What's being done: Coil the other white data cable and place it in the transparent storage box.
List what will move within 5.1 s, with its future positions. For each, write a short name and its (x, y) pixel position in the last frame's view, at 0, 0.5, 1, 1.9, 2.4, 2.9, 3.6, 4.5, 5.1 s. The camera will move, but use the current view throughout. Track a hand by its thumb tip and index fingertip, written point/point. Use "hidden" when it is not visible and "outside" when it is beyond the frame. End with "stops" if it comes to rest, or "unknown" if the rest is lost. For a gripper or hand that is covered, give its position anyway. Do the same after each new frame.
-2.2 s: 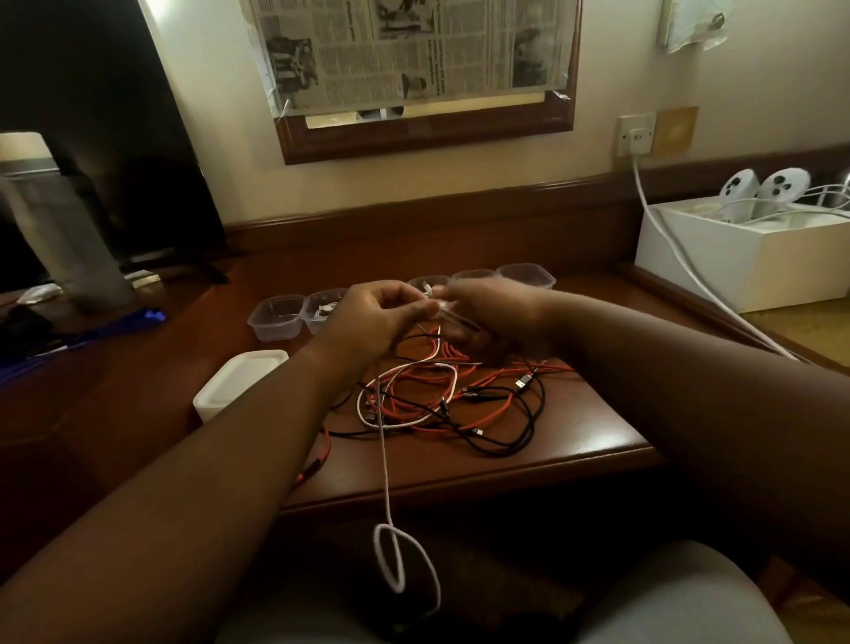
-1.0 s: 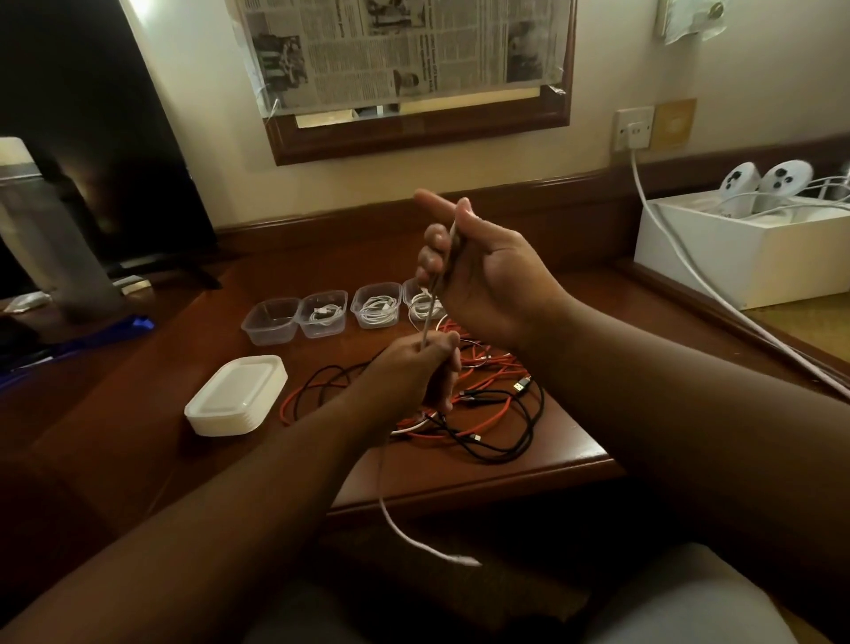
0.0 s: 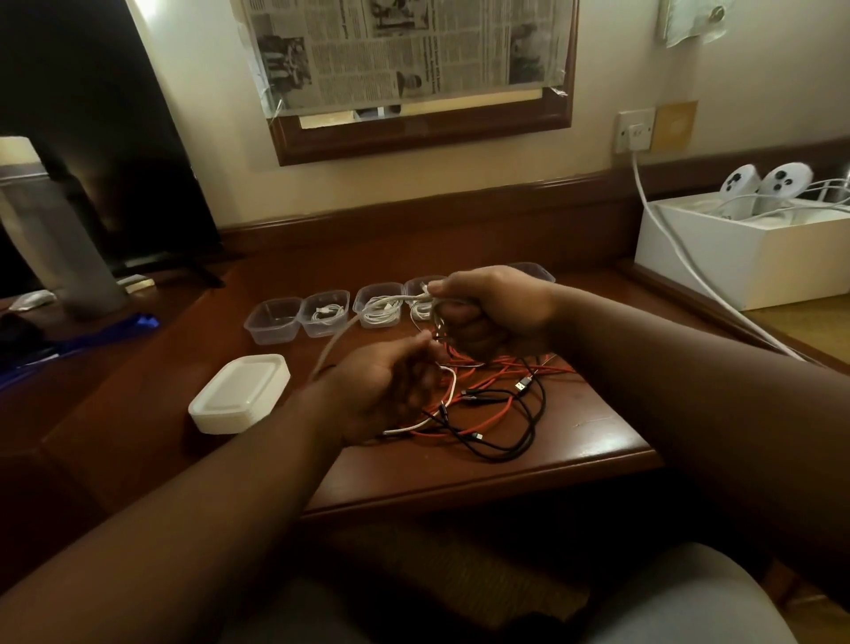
white data cable: (428, 303) (437, 295) (468, 231) (427, 305) (444, 316) (454, 328) (455, 332) (455, 333) (445, 325)
left hand: (433, 336)/(448, 361) (411, 291)/(422, 284) (459, 320)/(478, 321) (448, 311)/(427, 310) (429, 280)/(440, 304) (444, 301)/(456, 318) (441, 308)/(455, 321) (443, 302)/(448, 325) (437, 303)/(429, 332)
right hand: (431, 290)/(476, 311) (432, 273)/(475, 296) (446, 226)/(434, 263) (430, 282)/(435, 326) (454, 301)/(428, 301) (457, 306)/(444, 314) (458, 323)/(442, 318) (452, 320)/(444, 317) (445, 314)/(443, 307)

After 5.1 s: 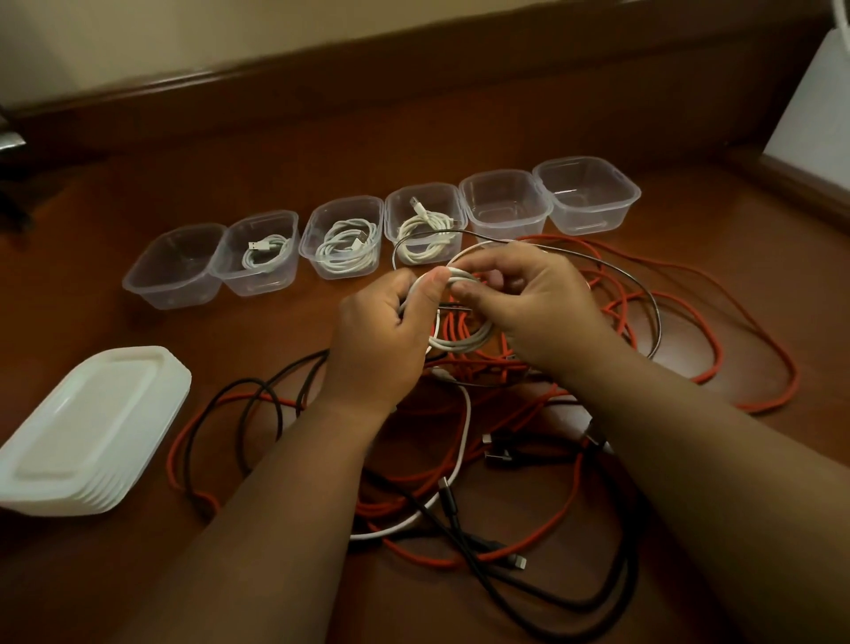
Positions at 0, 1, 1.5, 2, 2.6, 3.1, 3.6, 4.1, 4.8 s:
white data cable: (452, 308) (470, 325) (480, 284) (466, 275) (470, 283) (475, 263) (461, 265) (466, 272) (459, 280)
left hand: (436, 266)/(420, 318) (458, 274)/(450, 314) (423, 253)/(431, 251) (453, 281)/(464, 264) (458, 308)/(445, 250) (436, 287)/(427, 281) (441, 285)/(432, 268) (457, 278)/(446, 263) (452, 300)/(445, 244)
right hand: (451, 284)/(447, 269) (464, 273)/(456, 288) (505, 231)/(508, 246) (492, 242)/(492, 245) (486, 243)/(485, 246) (506, 231)/(498, 236) (493, 242)/(483, 247) (483, 252)/(452, 266) (482, 256)/(468, 267)

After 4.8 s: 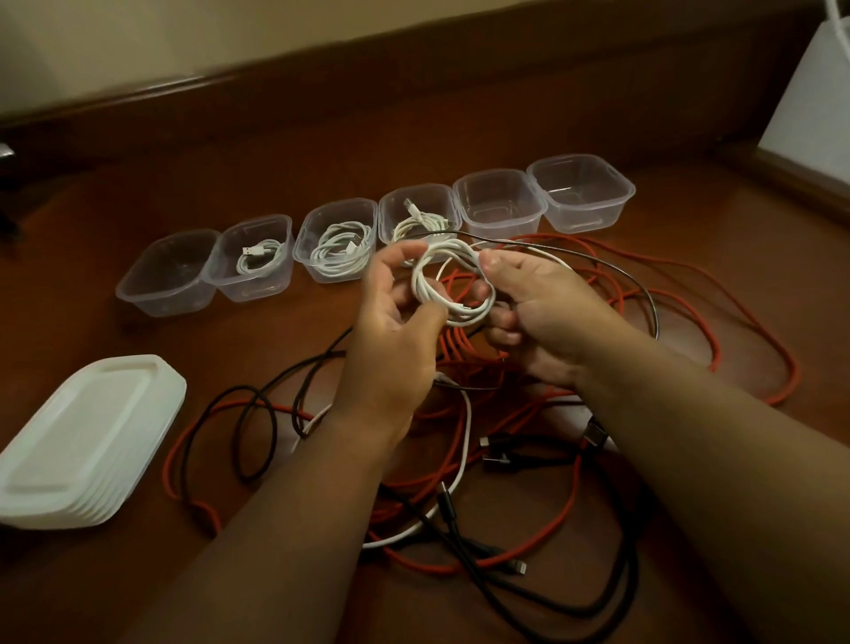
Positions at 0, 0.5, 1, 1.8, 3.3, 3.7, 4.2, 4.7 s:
white data cable: (453, 281) (450, 289) (454, 277) (446, 295) (457, 298) (453, 284) (460, 273) (458, 279)
left hand: (447, 302)/(437, 246) (448, 304)/(433, 257) (443, 292)/(425, 245) (446, 299)/(444, 240) (481, 345)/(467, 271) (473, 308)/(431, 275) (417, 274)/(410, 279) (399, 267)/(399, 277)
right hand: (476, 257)/(462, 269) (473, 265)/(454, 267) (480, 250)/(463, 252) (470, 265)/(457, 280) (475, 263)/(458, 270) (477, 257)/(467, 269) (483, 254)/(471, 265) (435, 320)/(450, 270)

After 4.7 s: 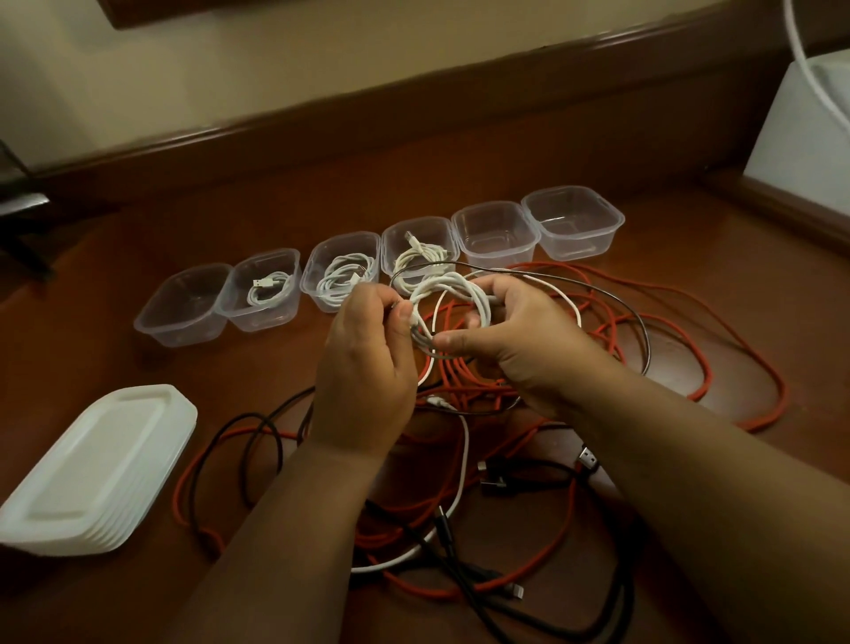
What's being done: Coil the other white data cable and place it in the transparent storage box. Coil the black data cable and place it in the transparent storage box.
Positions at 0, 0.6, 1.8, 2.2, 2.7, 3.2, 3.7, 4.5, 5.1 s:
white data cable: (449, 312) (429, 303) (195, 269) (193, 287) (194, 298) (194, 310) stops
black data cable: (250, 441) (250, 441) (250, 441) (250, 441) (250, 441) (265, 417) (207, 232) (436, 248) (355, 157)
left hand: (397, 299)/(397, 308) (423, 311)/(426, 301) (187, 274)/(172, 259) (171, 287)/(169, 285) (202, 271)/(203, 273) (249, 408)/(225, 426) (265, 329)/(261, 322) (319, 254)/(323, 277) (276, 188)/(277, 217)
right hand: (432, 348)/(445, 301) (457, 297)/(437, 292) (292, 376)/(297, 340) (291, 375)/(292, 337) (326, 366)/(318, 368) (318, 364)/(323, 361) (279, 160)/(259, 237) outside (426, 100)/(449, 167)

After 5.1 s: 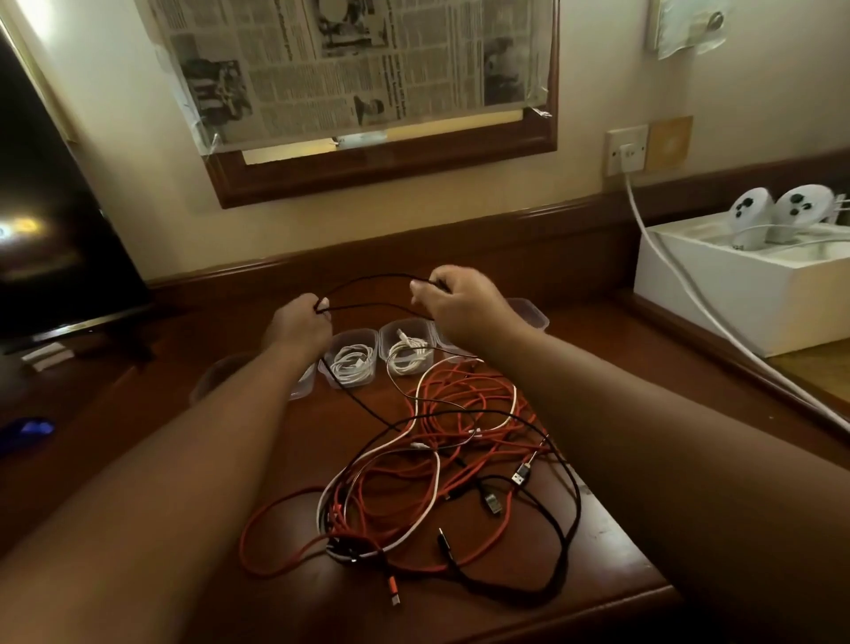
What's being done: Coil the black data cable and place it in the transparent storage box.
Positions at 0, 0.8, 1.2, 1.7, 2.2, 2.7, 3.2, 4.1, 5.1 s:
black data cable: (375, 295) (358, 282) (370, 273) (397, 323) (422, 501) (388, 526) (438, 427) (426, 425) (431, 363)
left hand: (321, 306)/(320, 323) (323, 295)/(340, 294) (366, 339)/(383, 360) (335, 340)/(343, 355) (380, 471)/(319, 552) (345, 385)/(388, 419) (397, 378)/(406, 377) (373, 371)/(393, 406) (412, 433)/(447, 437)
right hand: (413, 279)/(425, 305) (374, 281)/(366, 315) (398, 221)/(383, 253) (451, 351)/(449, 361) (432, 526)/(413, 499) (324, 349)/(333, 454) (417, 362)/(371, 390) (381, 379)/(424, 468) (433, 282)/(378, 323)

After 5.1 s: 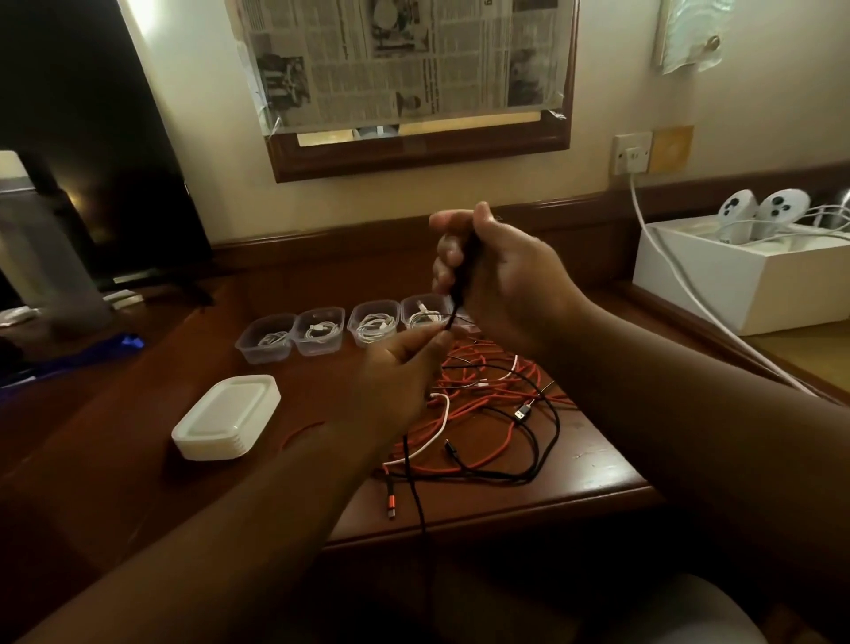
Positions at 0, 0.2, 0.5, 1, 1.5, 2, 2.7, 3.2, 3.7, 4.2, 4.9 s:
black data cable: (464, 276) (466, 285) (444, 292) (448, 345) (475, 257) (458, 340) (423, 330) (430, 330) (435, 340) (438, 330) (433, 333)
left hand: (445, 331)/(471, 333) (428, 314)/(432, 333) (416, 313)/(421, 327) (436, 327)/(420, 328) (450, 328)/(461, 330) (463, 320)/(456, 317) (405, 287)/(415, 311) (420, 298)/(436, 311) (413, 320)/(423, 335) (420, 332)/(425, 327) (434, 335)/(435, 335)
right hand: (470, 215)/(431, 239) (434, 291)/(451, 328) (456, 234)/(412, 301) (426, 269)/(430, 368) (432, 242)/(432, 303) (430, 262)/(438, 375) (426, 296)/(409, 304) (433, 305)/(416, 313) (440, 317)/(439, 322) (448, 305)/(452, 312) (439, 310)/(436, 312)

